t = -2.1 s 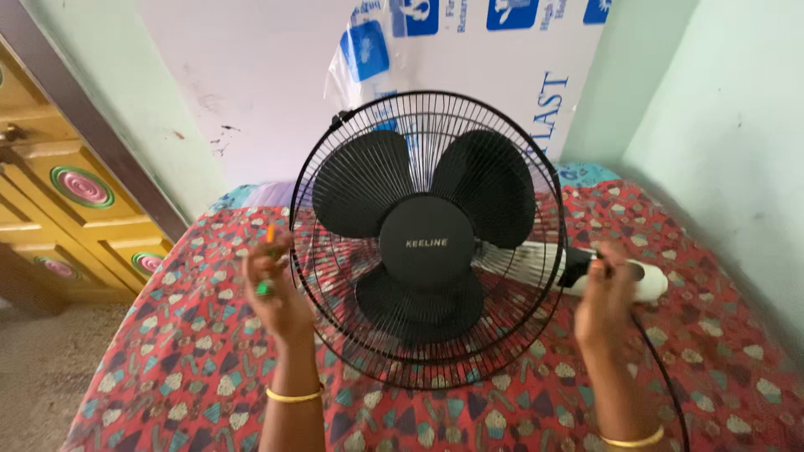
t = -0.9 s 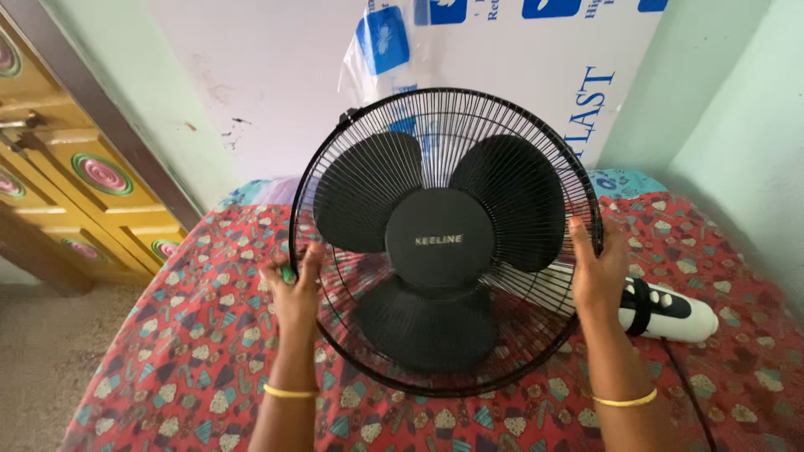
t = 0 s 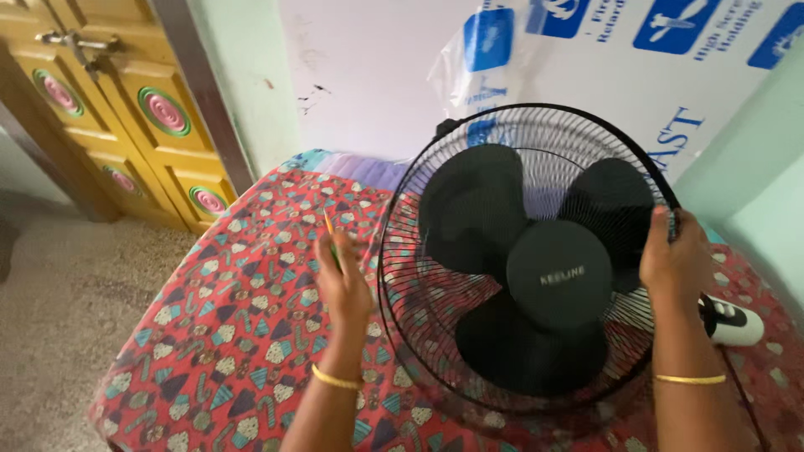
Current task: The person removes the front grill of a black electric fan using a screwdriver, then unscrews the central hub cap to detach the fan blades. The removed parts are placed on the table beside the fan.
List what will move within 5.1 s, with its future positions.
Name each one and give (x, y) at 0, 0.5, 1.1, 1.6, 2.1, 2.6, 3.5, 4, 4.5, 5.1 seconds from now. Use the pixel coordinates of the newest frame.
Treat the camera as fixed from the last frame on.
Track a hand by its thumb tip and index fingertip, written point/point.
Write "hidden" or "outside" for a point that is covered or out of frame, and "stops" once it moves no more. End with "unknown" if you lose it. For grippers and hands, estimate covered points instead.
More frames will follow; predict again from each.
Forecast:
black electric fan with white base: (534, 245) (550, 247) (547, 247) (546, 246) (540, 250) (538, 251) (539, 250) (544, 269) (532, 260) (530, 258)
round wire front grill: (559, 275) (579, 290) (582, 292) (574, 292) (555, 298) (546, 297) (553, 342) (358, 363) (278, 271) (321, 210)
green and orange screwdriver: (333, 241) (400, 153) (407, 144) (410, 141) (405, 143) (389, 147) (294, 334) hidden hidden (309, 230)
left hand: (344, 238)/(353, 237) (406, 152)/(398, 145) (395, 126)/(396, 140) (417, 138)/(406, 138) (419, 147)/(406, 141) (395, 161)/(377, 164) (330, 331)/(328, 344) outside outside (317, 223)/(309, 241)
right hand: (665, 208)/(680, 211) (668, 206)/(677, 214) (666, 206)/(673, 219) (669, 206)/(671, 215) (665, 215)/(675, 221) (661, 219)/(677, 224) (712, 304)/(687, 293) (646, 328)/(681, 309) (627, 340)/(669, 328) (627, 329)/(659, 336)

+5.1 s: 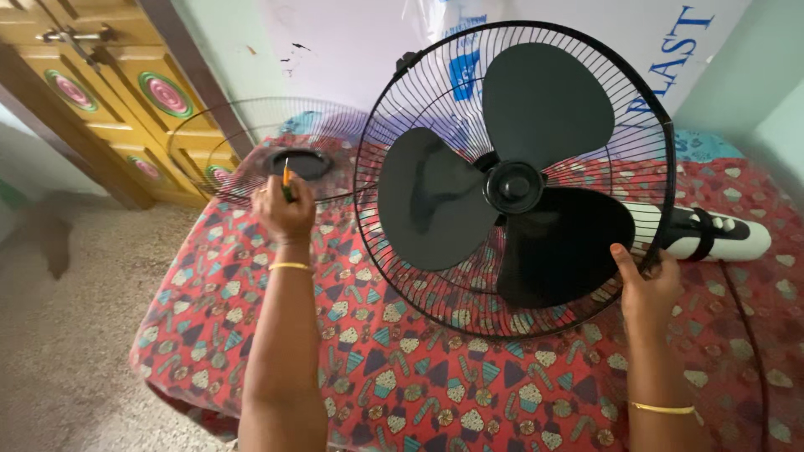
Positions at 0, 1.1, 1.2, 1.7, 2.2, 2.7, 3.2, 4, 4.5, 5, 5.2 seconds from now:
black electric fan with white base: (514, 186) (492, 192) (500, 191) (499, 191) (495, 187) (496, 187) (501, 177) (496, 184) stops
round wire front grill: (298, 162) (338, 156) stops
green and orange screwdriver: (286, 182) (383, 172) (423, 188) (486, 320) (422, 165) (442, 216) (470, 218) (503, 243) (507, 231) stops
left hand: (293, 175)/(288, 194) (402, 193)/(385, 166) (428, 204)/(400, 166) (487, 325)/(469, 302) (419, 179)/(409, 164) (437, 214)/(435, 208) (464, 234)/(460, 225) (498, 281)/(509, 254) (517, 258)/(511, 241) (497, 255)/(514, 221) (516, 246)/(506, 225)
right hand: (615, 245)/(652, 250) (590, 273)/(591, 268) (601, 270)/(638, 271) (511, 260)/(530, 222) (544, 224)/(571, 181) (541, 261)/(602, 218) (515, 240)/(542, 200) (512, 252)/(544, 207) stops

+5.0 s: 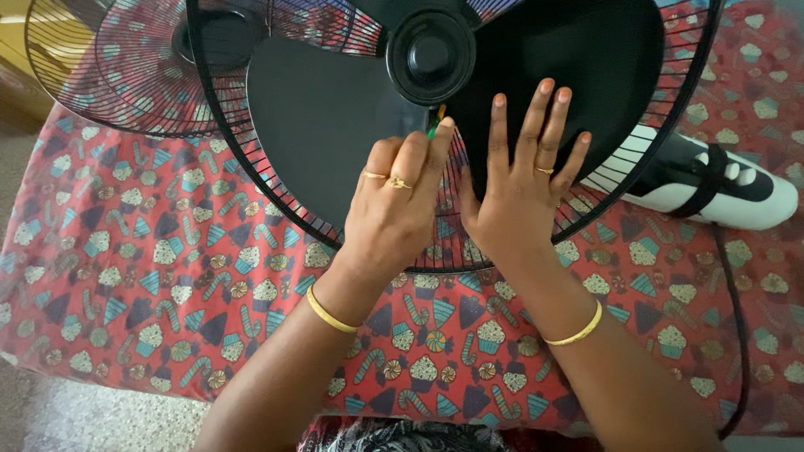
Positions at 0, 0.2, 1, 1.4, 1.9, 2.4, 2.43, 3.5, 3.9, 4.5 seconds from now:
green and orange screwdriver: (435, 127) (436, 136) (450, 134) (456, 135) (455, 139) (455, 138) (457, 138) (413, 160) (417, 142) (418, 137)
left hand: (425, 176)/(441, 120) (449, 160)/(430, 128) (476, 159)/(449, 141) (448, 179)/(450, 158) (455, 180)/(457, 157) (446, 191)/(466, 150) (449, 190)/(468, 150) (417, 202)/(423, 178) (425, 178)/(423, 158) (405, 176)/(422, 150)
right hand: (466, 164)/(503, 98) (461, 166)/(503, 100) (473, 158)/(489, 96) (495, 148)/(504, 97) (492, 154)/(496, 112) (491, 154)/(494, 115) (491, 154)/(494, 115) (442, 201)/(454, 129) (458, 204)/(468, 135) (461, 200)/(468, 136)

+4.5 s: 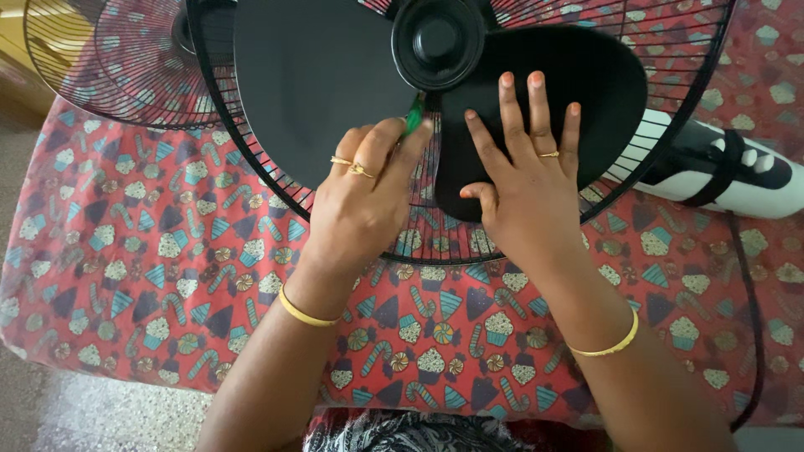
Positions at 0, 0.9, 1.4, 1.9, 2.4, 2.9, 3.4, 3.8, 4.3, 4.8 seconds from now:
black electric fan with white base: (437, 43) (446, 38) (434, 40) (432, 36) (426, 41) (451, 51) (440, 116) (325, 68) (385, 48) (407, 42)
green and orange screwdriver: (415, 118) (411, 137) (414, 127) (421, 130) (236, 154) (325, 298) (264, 365) outside outside outside
left hand: (402, 160)/(419, 132) (417, 165)/(410, 173) (417, 160)/(416, 158) (439, 184)/(433, 168) (142, 100)/(185, 100) (250, 237)/(293, 223) (251, 283)/(249, 250) outside outside outside
right hand: (463, 185)/(468, 117) (490, 166)/(536, 69) (492, 146)/(541, 59) (505, 144)/(545, 78) (651, 67)/(773, 1) outside outside (270, 147)/(265, 61) (329, 91)/(362, 130) (343, 103)/(370, 144)

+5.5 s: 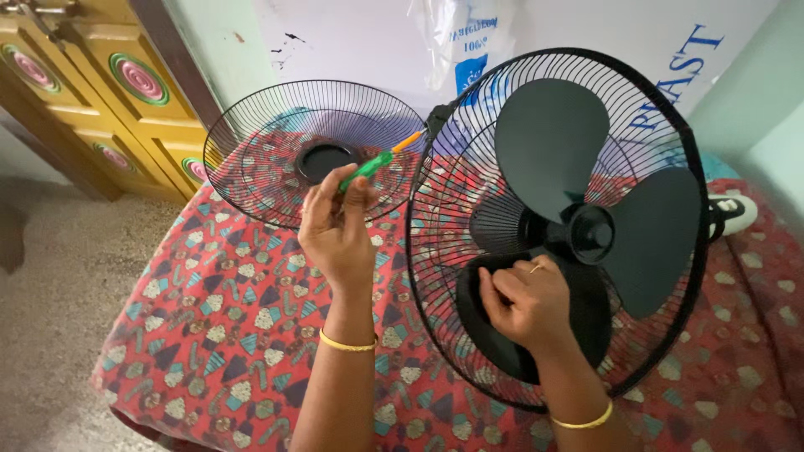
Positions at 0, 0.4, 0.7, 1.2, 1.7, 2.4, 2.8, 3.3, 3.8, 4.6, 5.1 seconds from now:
black electric fan with white base: (572, 230) (587, 234) (585, 230) (591, 230) (592, 230) (592, 230) (592, 229) (592, 230) (591, 232) (567, 224) (553, 201)
green and orange screwdriver: (376, 163) (399, 170) (401, 169) (409, 166) (418, 173) (416, 169) (425, 169) (423, 168) (405, 171) (431, 368) (364, 232)
left hand: (361, 183)/(353, 169) (386, 194)/(381, 176) (377, 194)/(377, 167) (396, 189)/(383, 158) (412, 184)/(400, 206) (410, 175)/(407, 170) (412, 173)/(406, 162) (408, 170)/(408, 165) (394, 190)/(394, 173) (487, 377)/(453, 363) (409, 265)/(380, 231)
right hand: (482, 267)/(505, 297) (490, 268)/(512, 299) (491, 267)/(510, 297) (495, 266)/(515, 295) (495, 266)/(516, 299) (496, 265)/(516, 294) (495, 265)/(516, 296) (495, 265)/(515, 296) (493, 267)/(515, 296) (707, 272)/(716, 270) (644, 335)/(644, 336)

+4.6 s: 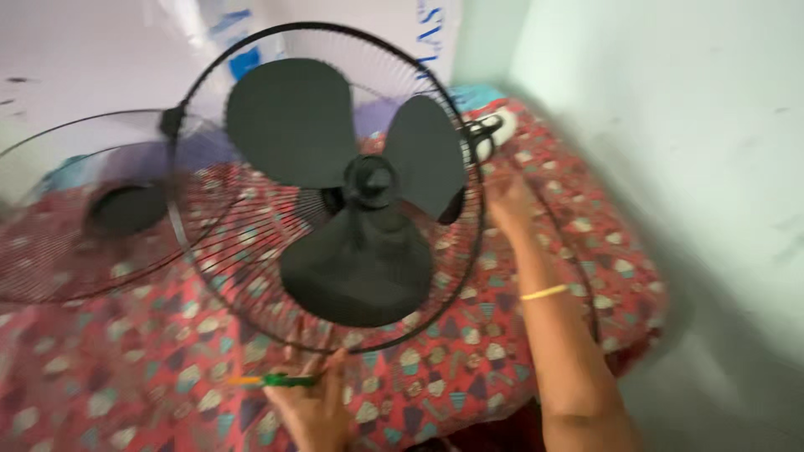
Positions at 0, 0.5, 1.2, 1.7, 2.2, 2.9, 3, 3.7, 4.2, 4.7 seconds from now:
black electric fan with white base: (362, 185) (336, 170) (297, 186) (304, 183) (301, 184) (305, 187) (305, 188) (302, 188) (322, 186) (332, 167)
green and orange screwdriver: (276, 380) (137, 285) (89, 257) (94, 198) outside outside outside outside outside (479, 96)
left hand: (337, 358)/(298, 364) (215, 293)/(160, 274) (148, 238)/(88, 248) (155, 185)/(83, 192) (178, 5)/(167, 31) outside outside outside (390, 11)/(370, 6) (454, 106)/(445, 90)
right hand: (491, 177)/(498, 172) (465, 250)/(467, 250) (402, 290)/(423, 312) (409, 290)/(411, 308) (410, 288)/(411, 307) (412, 287)/(411, 307) stops

